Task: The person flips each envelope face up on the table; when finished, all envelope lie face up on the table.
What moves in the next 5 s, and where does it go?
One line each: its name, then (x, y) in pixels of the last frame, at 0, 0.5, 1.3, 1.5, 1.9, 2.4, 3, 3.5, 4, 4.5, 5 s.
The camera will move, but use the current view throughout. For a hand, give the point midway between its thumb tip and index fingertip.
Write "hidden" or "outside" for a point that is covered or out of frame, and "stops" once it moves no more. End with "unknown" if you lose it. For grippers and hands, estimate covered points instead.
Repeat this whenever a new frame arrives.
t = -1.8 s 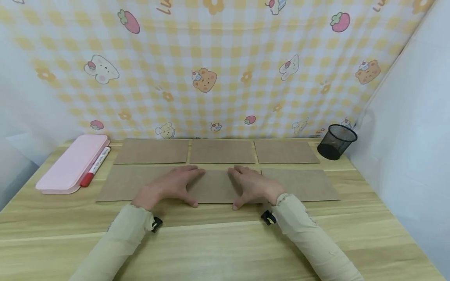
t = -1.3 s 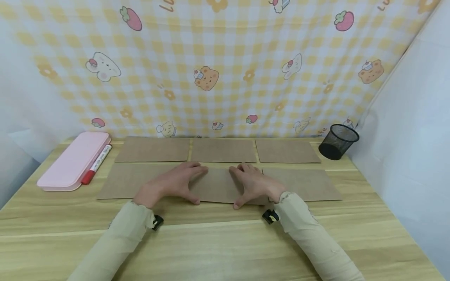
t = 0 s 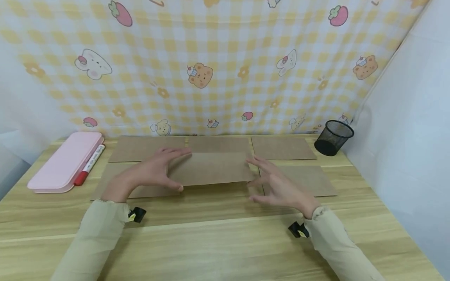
brown paper envelope: (214, 169) (215, 170) (215, 182) (214, 182) (215, 182) (215, 175) (217, 163) (217, 165) (219, 168) (219, 170) (221, 178)
left hand: (184, 169) (184, 172) (189, 185) (188, 185) (190, 186) (191, 174) (177, 144) (179, 150) (184, 157) (185, 161) (189, 172)
right hand: (247, 196) (244, 193) (250, 185) (250, 185) (250, 183) (249, 180) (252, 174) (251, 174) (248, 176) (247, 178) (247, 186)

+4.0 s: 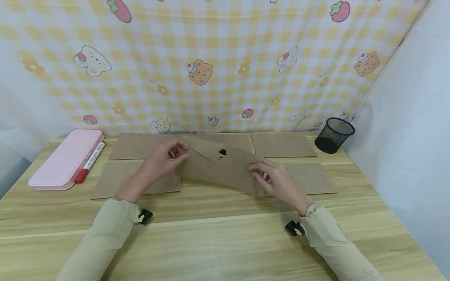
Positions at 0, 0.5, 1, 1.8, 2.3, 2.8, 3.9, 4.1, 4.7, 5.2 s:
brown paper envelope: (219, 165) (219, 168) (222, 176) stops
left hand: (184, 155) (185, 159) (189, 170) (190, 177) (190, 179) (190, 180) (201, 176) (221, 179) (274, 187) (272, 183)
right hand: (248, 173) (247, 176) (248, 183) (247, 187) (247, 186) (248, 183) (270, 175) (280, 178) (286, 180) (284, 184)

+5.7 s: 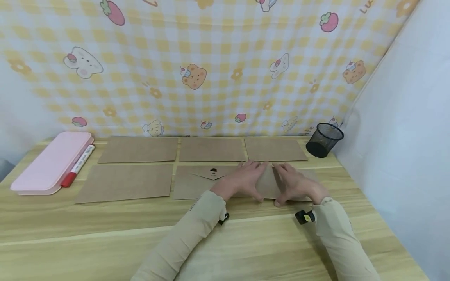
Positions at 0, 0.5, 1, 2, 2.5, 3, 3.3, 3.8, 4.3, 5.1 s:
brown paper envelope: (287, 182) (285, 181) (276, 178) (247, 157) (249, 158) (248, 160) (248, 158) (261, 144) (262, 144) (254, 154)
left hand: (264, 181) (261, 181) (254, 173) (219, 151) (219, 156) (221, 160) (222, 160) (223, 137) (217, 141) (215, 141)
right hand: (272, 183) (265, 182) (266, 179) (280, 181) (274, 176) (272, 175) (275, 167) (285, 155) (286, 154) (277, 163)

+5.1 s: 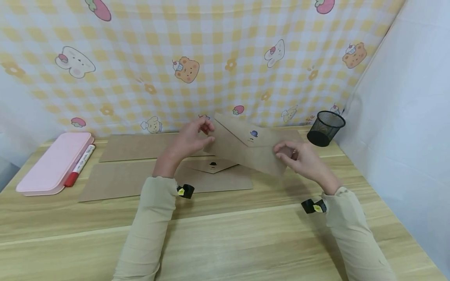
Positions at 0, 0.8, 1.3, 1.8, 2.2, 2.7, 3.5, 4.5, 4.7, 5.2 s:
brown paper envelope: (250, 146) (258, 149) (257, 152) (261, 152) (274, 161) (276, 164) (284, 173) (283, 170) stops
left hand: (211, 135) (224, 143) (224, 145) (230, 148) (247, 159) (247, 167) (252, 186) (264, 199) stops
right hand: (274, 154) (282, 148) (279, 153) (281, 151) (293, 150) (296, 154) (304, 163) (302, 164) (300, 165) (297, 166)

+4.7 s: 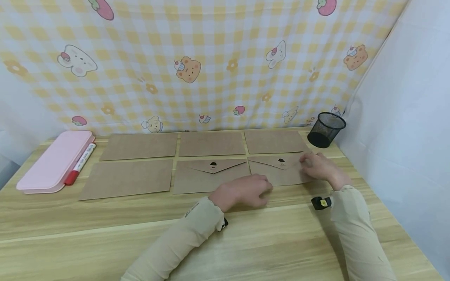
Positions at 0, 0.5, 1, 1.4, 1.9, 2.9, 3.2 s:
brown paper envelope: (276, 141) (276, 141) (276, 141) (276, 141) (276, 141) (274, 134) (264, 132)
left hand: (263, 200) (266, 199) (266, 173) (259, 152) (258, 146) (251, 138) (234, 137)
right hand: (300, 165) (298, 167) (296, 158) (289, 152) (290, 152) (301, 131) (287, 124)

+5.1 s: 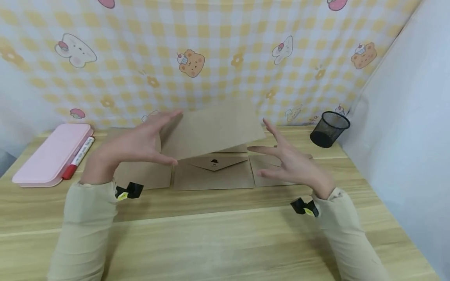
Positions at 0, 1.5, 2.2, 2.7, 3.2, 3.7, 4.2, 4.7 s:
brown paper envelope: (212, 130) (214, 152) (224, 146) (225, 133) (229, 136) (225, 136) (223, 139) (221, 142)
left hand: (177, 137) (184, 157) (190, 151) (170, 133) (178, 139) (177, 131) stops
right hand: (253, 163) (258, 153) (264, 147) (268, 137) (265, 140) (261, 147) (258, 150) (255, 153)

